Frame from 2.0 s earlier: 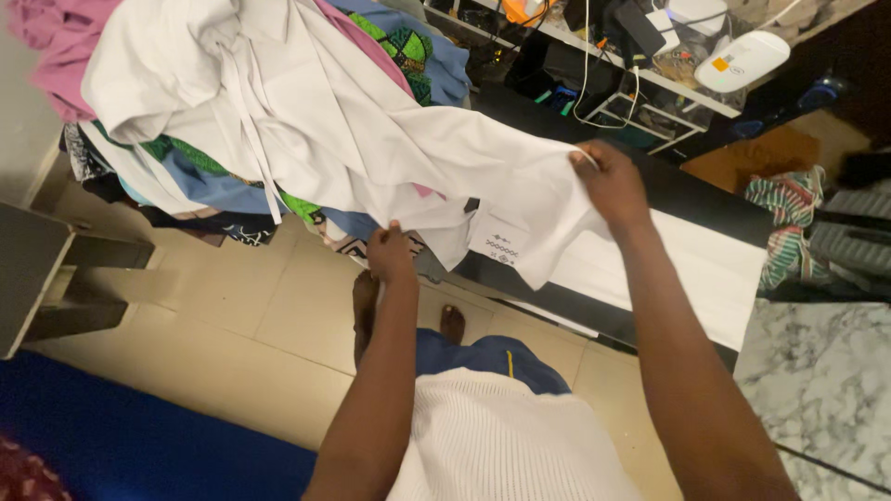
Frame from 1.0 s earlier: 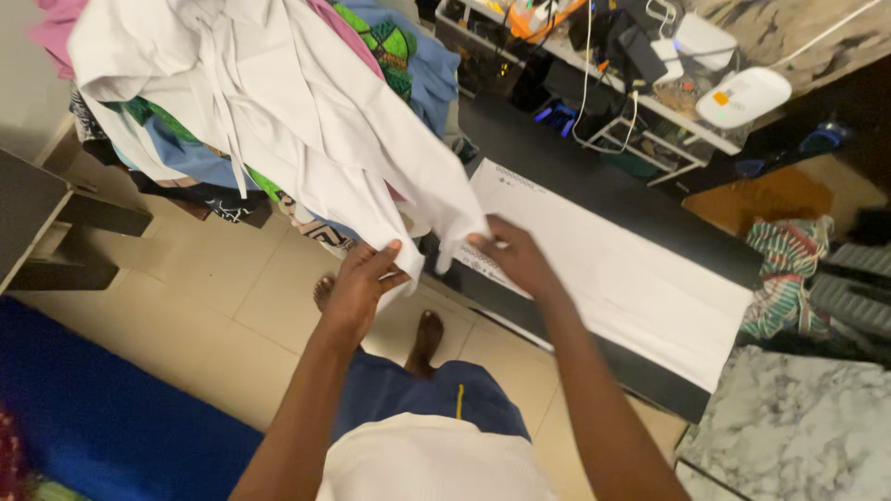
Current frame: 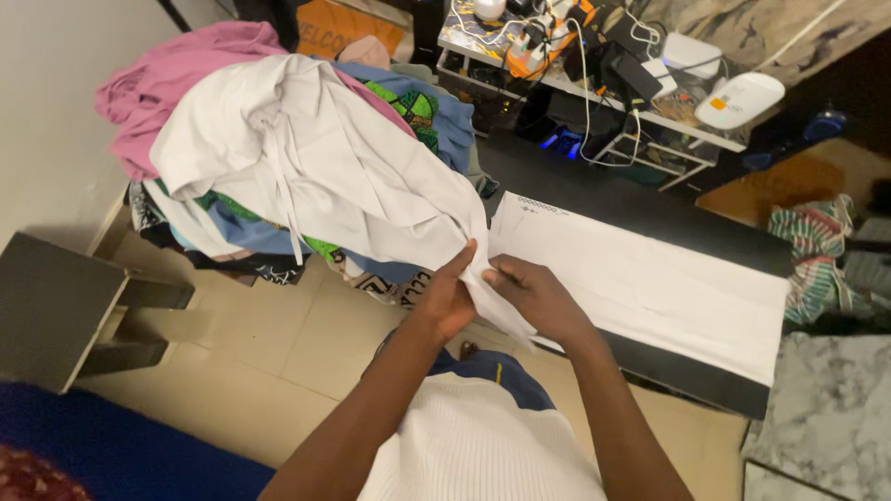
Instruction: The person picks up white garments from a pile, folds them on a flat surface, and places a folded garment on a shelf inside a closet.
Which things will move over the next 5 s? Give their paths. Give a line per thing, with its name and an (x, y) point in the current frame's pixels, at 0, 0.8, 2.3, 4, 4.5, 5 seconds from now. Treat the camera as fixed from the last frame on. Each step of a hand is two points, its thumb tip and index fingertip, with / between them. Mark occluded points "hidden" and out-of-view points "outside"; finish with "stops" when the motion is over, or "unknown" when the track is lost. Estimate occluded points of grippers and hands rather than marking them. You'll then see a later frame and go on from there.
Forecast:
white drawstring trousers: (334, 167) (356, 174) (380, 191) (767, 311) outside (649, 269)
left hand: (466, 245)/(488, 244) (462, 270)/(506, 272) (567, 280)/(558, 284) (632, 235)/(638, 246) unknown
right hand: (489, 276)/(489, 276) (524, 272)/(499, 253) (594, 298)/(576, 287) outside outside (843, 383)/(841, 365)

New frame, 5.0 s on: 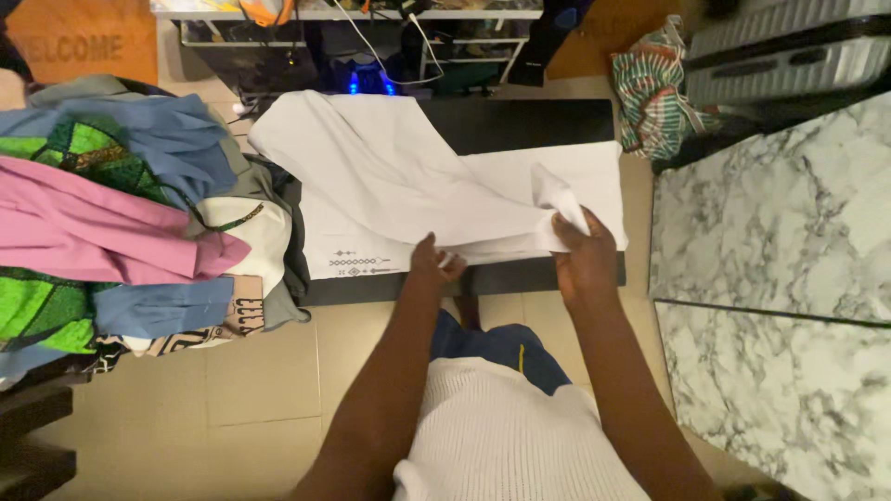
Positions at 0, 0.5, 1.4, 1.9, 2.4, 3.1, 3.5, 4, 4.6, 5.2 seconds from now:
white drawstring trousers: (397, 174) (423, 183) (494, 208) (481, 214) (455, 211) (466, 192) (473, 195) (477, 195) (490, 182) (445, 77)
left hand: (429, 232)/(443, 245) (523, 252)/(531, 247) (576, 271)/(568, 281) (569, 274)/(581, 281) (580, 278)/(579, 286) (441, 207)/(437, 213) (444, 197)/(425, 196) (426, 198)/(433, 201) (378, 129)/(385, 131) (195, 53)/(208, 52)
right hand: (558, 218)/(558, 197) (561, 302)/(556, 287) (608, 257)/(601, 250) (593, 295)/(585, 278) (621, 303)/(594, 316) (622, 298)/(601, 300) (607, 305)/(592, 308) (612, 300)/(595, 307) (742, 278)/(731, 270) (753, 200)/(754, 202)

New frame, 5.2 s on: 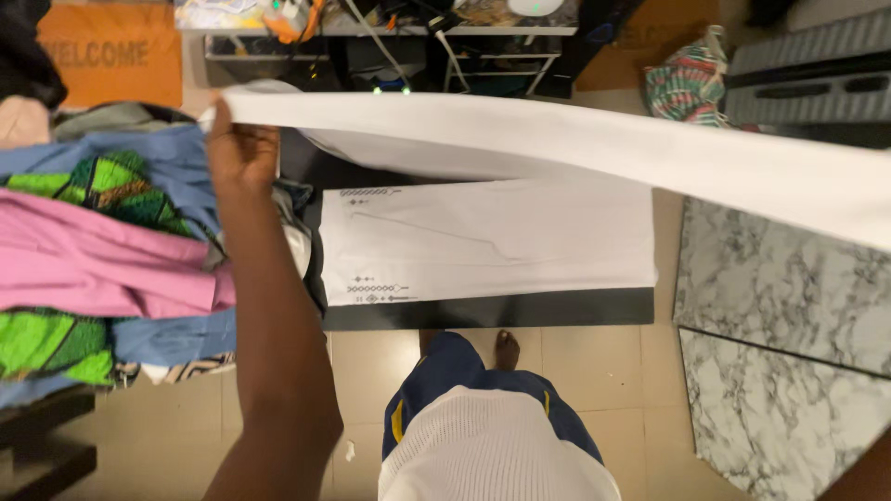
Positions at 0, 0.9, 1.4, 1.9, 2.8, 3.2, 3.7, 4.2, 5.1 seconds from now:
white drawstring trousers: (487, 132) (410, 233) (422, 235) (451, 233) (443, 228) (456, 225) (394, 211) (398, 217) (392, 195)
left hand: (216, 96)/(230, 91) (360, 281)/(335, 278) (485, 242)/(488, 224) (613, 273)/(626, 247) (576, 186)/(579, 178) (616, 233)/(615, 219) (440, 221)/(431, 199) (345, 216)/(328, 196) (344, 137)/(349, 120)
right hand: (857, 299)/(853, 292) (667, 242)/(660, 236) (668, 247)/(657, 245) (703, 254)/(692, 253) (677, 254)/(665, 251) (699, 237)/(687, 233) (442, 223)/(435, 211) (471, 241)/(471, 232) (422, 148)/(421, 142)

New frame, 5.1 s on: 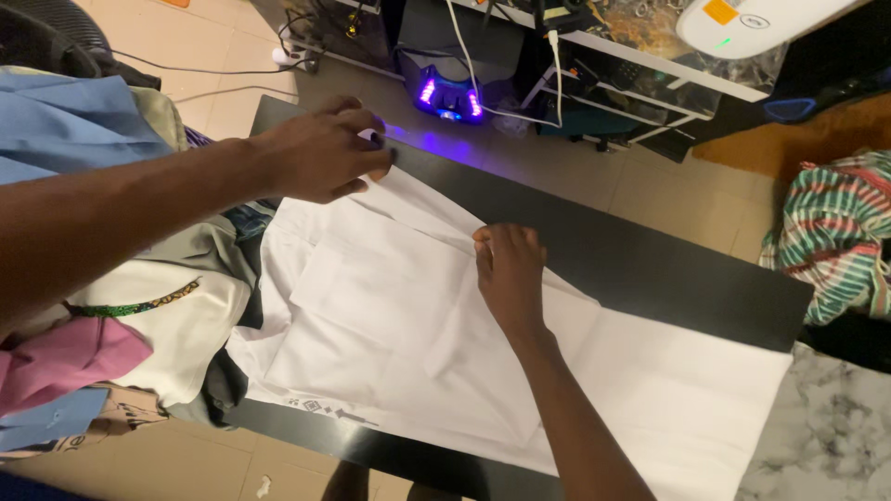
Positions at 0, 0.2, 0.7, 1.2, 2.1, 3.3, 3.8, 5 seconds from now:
white drawstring trousers: (404, 299) (395, 296) (395, 300) (400, 293) (399, 319) (427, 314) (445, 323) (436, 340)
left hand: (361, 188)/(378, 164) (345, 170)/(356, 149) (335, 149)/(336, 138) (311, 161)/(297, 129) (248, 384)/(224, 383) (565, 462)/(567, 463) (393, 365)/(369, 352) (498, 376)/(502, 344)
right hand: (477, 245)/(478, 238) (476, 247)/(481, 230) (481, 247)/(481, 241) (492, 245)/(498, 223) (425, 423)/(420, 405) (616, 355)/(625, 347) (638, 365)/(656, 333) (582, 425)/(586, 415)

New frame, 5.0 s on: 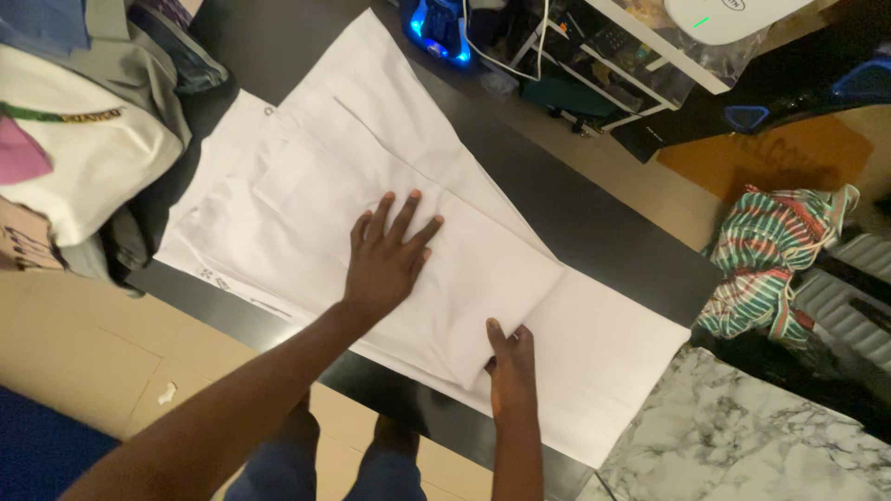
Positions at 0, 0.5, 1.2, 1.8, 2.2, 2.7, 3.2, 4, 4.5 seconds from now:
white drawstring trousers: (376, 223) (324, 162) (305, 183) (335, 201) (356, 245) (359, 250) (334, 266) (328, 271) (332, 261)
left hand: (427, 250)/(438, 217) (345, 189)/(367, 178) (210, 143)/(213, 123) (314, 351)/(323, 361) (294, 346)/(314, 346) (263, 301)/(276, 299) (208, 242)/(214, 222) (230, 174)/(223, 156) (300, 184)/(301, 148)
right hand: (492, 326)/(498, 325) (326, 216)/(354, 186) (387, 238)/(409, 243) (394, 258)/(393, 267) (374, 328)/(373, 333) (416, 323)/(428, 332) (359, 361)/(368, 364) (345, 362)/(361, 357) (520, 215)/(538, 220)

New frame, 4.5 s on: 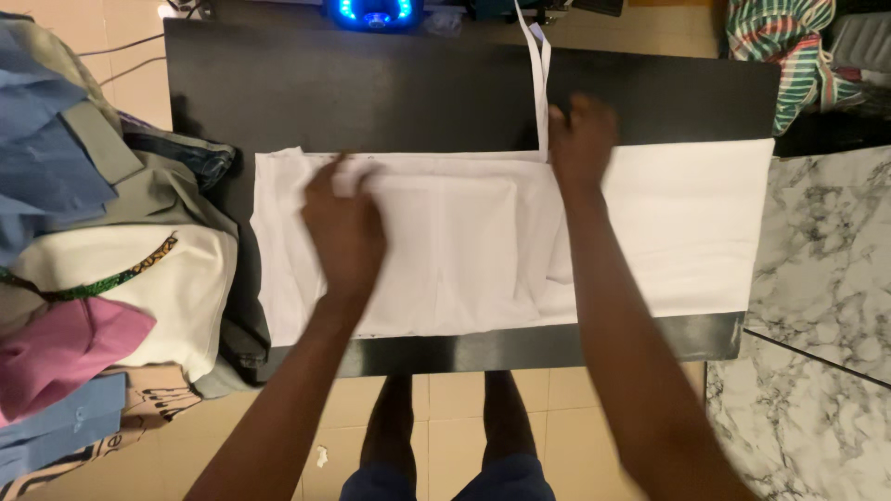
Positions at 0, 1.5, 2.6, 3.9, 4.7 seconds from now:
white embroidered shirt: (647, 230) (647, 230) (632, 216) (386, 241) (404, 243)
left hand: (360, 196)/(344, 161) (484, 193)/(470, 152) (518, 197)/(544, 158) (292, 259)/(222, 260) (308, 241)/(322, 240)
right hand: (553, 111)/(572, 106) (779, 233)/(800, 215) (792, 219)/(781, 195) (337, 319)/(333, 282) (355, 321)/(338, 283)

